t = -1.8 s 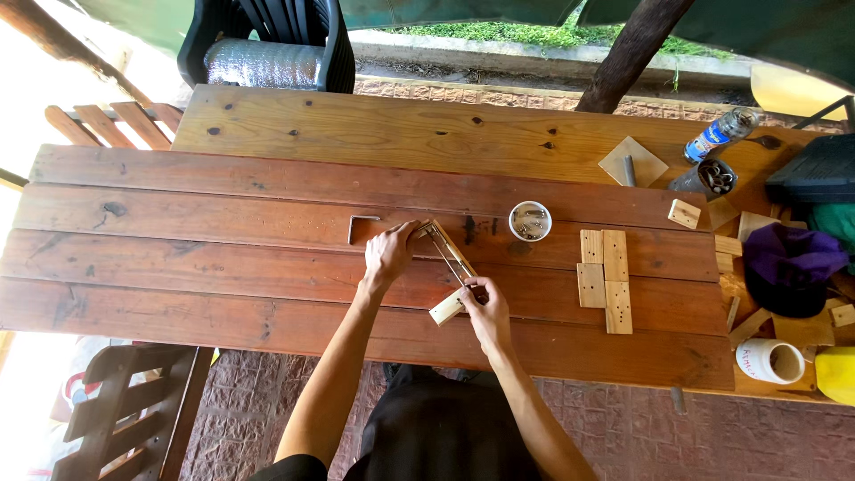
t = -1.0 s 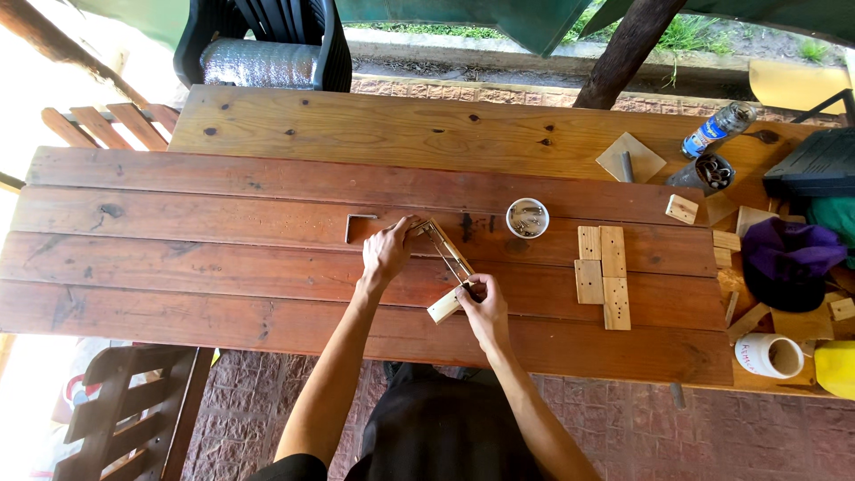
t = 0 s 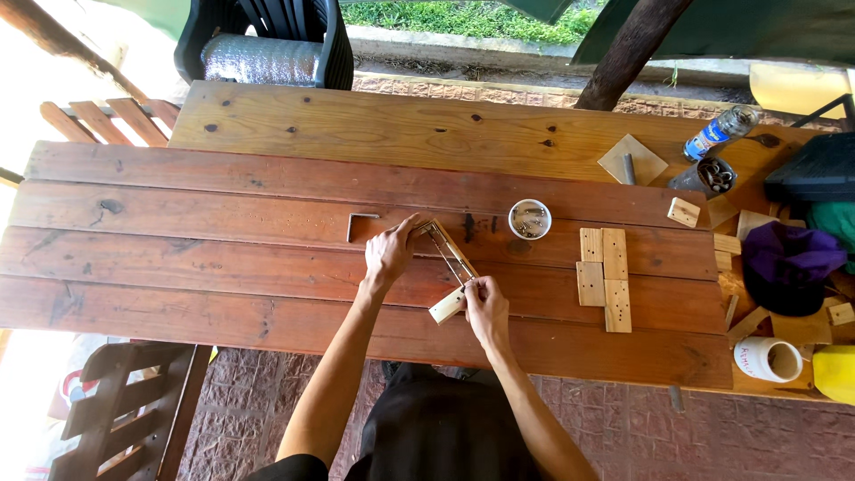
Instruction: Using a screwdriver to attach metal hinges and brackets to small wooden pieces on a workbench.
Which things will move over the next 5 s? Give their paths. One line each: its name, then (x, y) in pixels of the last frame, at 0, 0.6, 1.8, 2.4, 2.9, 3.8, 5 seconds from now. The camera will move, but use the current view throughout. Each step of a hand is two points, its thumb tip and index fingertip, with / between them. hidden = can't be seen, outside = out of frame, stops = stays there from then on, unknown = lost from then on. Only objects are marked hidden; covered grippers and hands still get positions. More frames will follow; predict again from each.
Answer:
screwdriver with green and black handle: (456, 273) (459, 273) (457, 274) (460, 273) (458, 273) (461, 273) (515, 281)
right hand: (466, 285)/(464, 289) (464, 290)/(468, 284) (458, 294)/(468, 285) (461, 288)/(473, 283) (468, 286)/(466, 284) (461, 289)/(472, 277) (509, 304)/(520, 299)

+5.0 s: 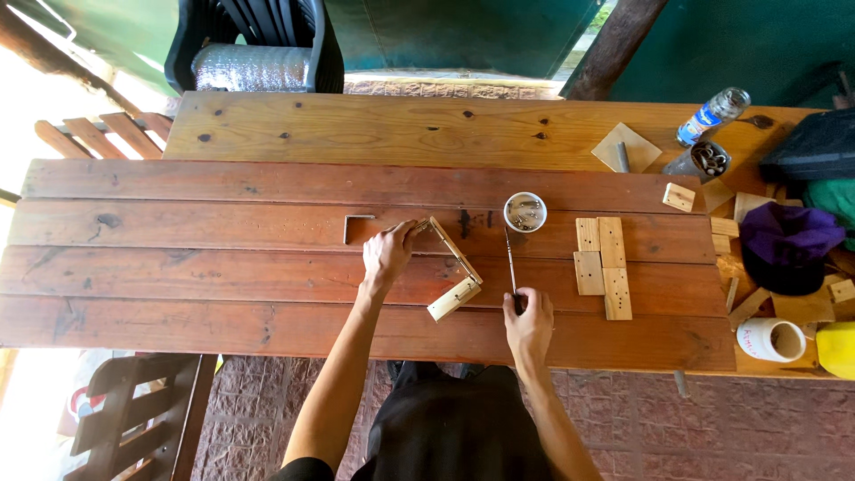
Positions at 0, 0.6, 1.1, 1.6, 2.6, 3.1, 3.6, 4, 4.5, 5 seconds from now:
right hand: (508, 297)/(519, 292) (445, 259)/(444, 257) (404, 224)/(400, 224) (406, 227)/(402, 227) (409, 228)/(407, 228) (407, 229)/(405, 229) (405, 230)/(404, 230) (402, 229)/(402, 229) (404, 234)/(404, 234) (405, 234)/(406, 235)

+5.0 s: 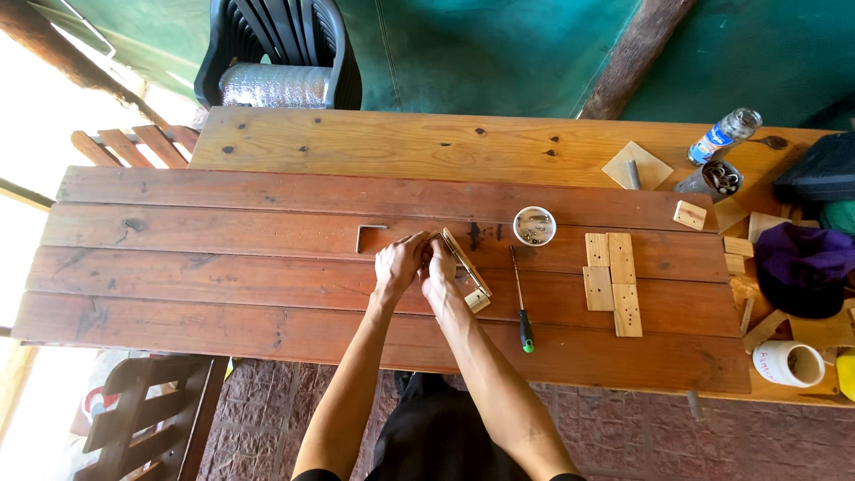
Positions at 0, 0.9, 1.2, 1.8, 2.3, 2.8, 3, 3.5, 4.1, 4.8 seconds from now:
right hand: (419, 244)/(420, 245) (421, 246)/(423, 247) (419, 247)/(420, 249) (417, 248)/(420, 250) (451, 260)/(453, 257) (541, 225)/(539, 221) (537, 223)/(533, 220) (534, 227)/(530, 225) (464, 253)/(469, 240) (451, 254)/(456, 240)

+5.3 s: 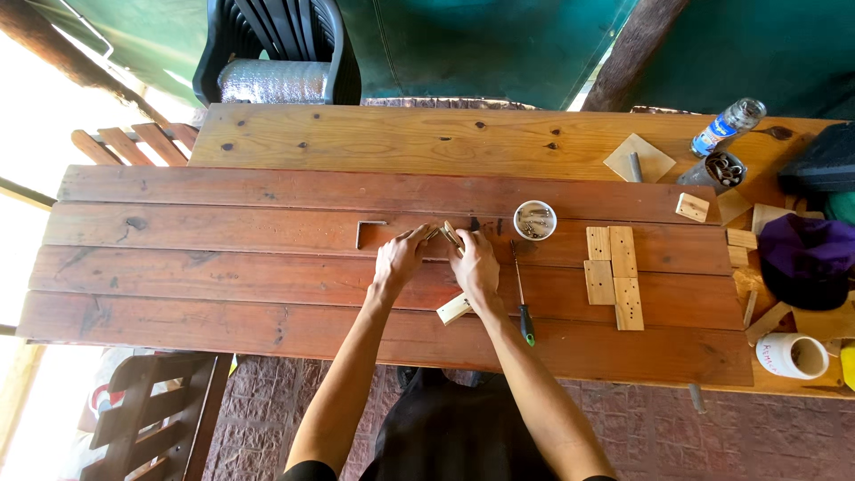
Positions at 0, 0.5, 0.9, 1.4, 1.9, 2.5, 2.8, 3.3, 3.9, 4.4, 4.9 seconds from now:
flat wooden plate with holes: (422, 237) (426, 235) (426, 232) (415, 236) (418, 230) (444, 236) (514, 234) (658, 248) (654, 261) (646, 258) (646, 256)
left hand: (425, 242)/(429, 225) (430, 238)/(428, 225) (428, 235)/(430, 221) (400, 247)/(408, 223) (401, 247)/(405, 231) (443, 245)/(428, 213) (413, 263)/(394, 234) (421, 272)/(396, 244) (420, 272)/(397, 245) (419, 272)/(398, 245) (418, 256)/(407, 231)
right hand: (450, 246)/(457, 233) (449, 241)/(453, 233) (452, 239)/(453, 233) (452, 240)/(453, 233) (445, 242)/(453, 236) (470, 237)/(465, 229) (543, 253)/(537, 241) (669, 274)/(677, 264) (657, 281)/(667, 271) (654, 274)/(665, 263) (519, 269)/(524, 258)

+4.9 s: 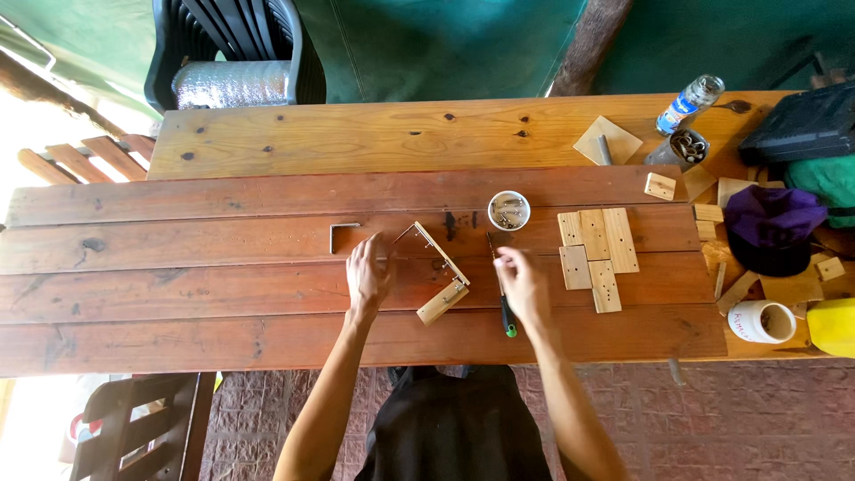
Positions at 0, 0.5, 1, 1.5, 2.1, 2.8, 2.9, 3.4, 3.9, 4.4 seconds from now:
screwdriver with green and black handle: (504, 294) (504, 294) (504, 294) (504, 294) (504, 294) (504, 270) (489, 266) (439, 268) (437, 268) (424, 270)
hinged wooden assembly: (446, 263) (441, 259) (439, 264) (436, 252) (438, 244) stops
left hand: (395, 255)/(381, 232) (412, 231)/(425, 225) (395, 246)/(404, 238) (403, 265)/(396, 277) (401, 282)/(401, 272) (408, 284)/(405, 276) stops
right hand: (497, 261)/(500, 250) (421, 318)/(437, 285) (435, 320)/(447, 285) (471, 238)/(479, 214) (471, 234)/(491, 206) (501, 287)/(513, 271) (491, 286)/(502, 267) (449, 267)/(449, 259) (446, 263)/(447, 259) (437, 256)/(441, 259)

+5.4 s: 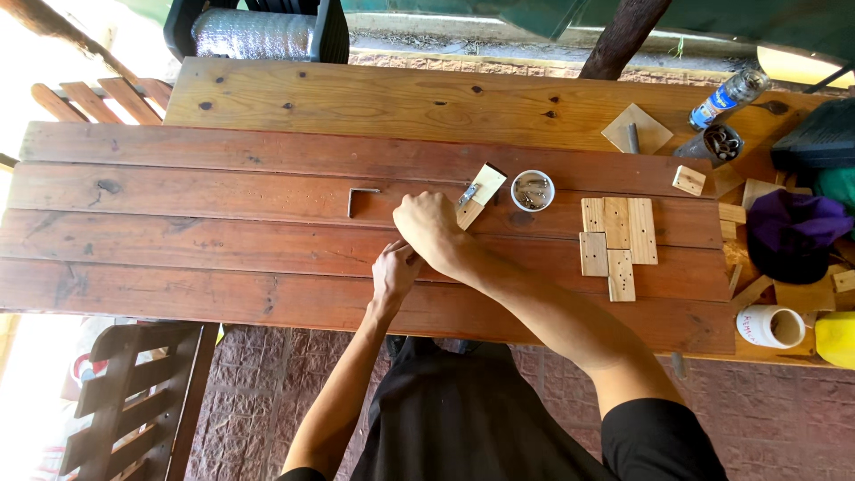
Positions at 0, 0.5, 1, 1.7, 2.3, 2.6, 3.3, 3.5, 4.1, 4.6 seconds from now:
right hand: (417, 218)/(416, 231) (419, 223)/(423, 232) (402, 209)/(411, 204) (405, 212)/(414, 202) (412, 209)/(409, 197) (403, 220)/(405, 202) (413, 222)/(417, 203) (414, 217)/(409, 197) (415, 218)/(415, 202) (419, 223)/(413, 207)

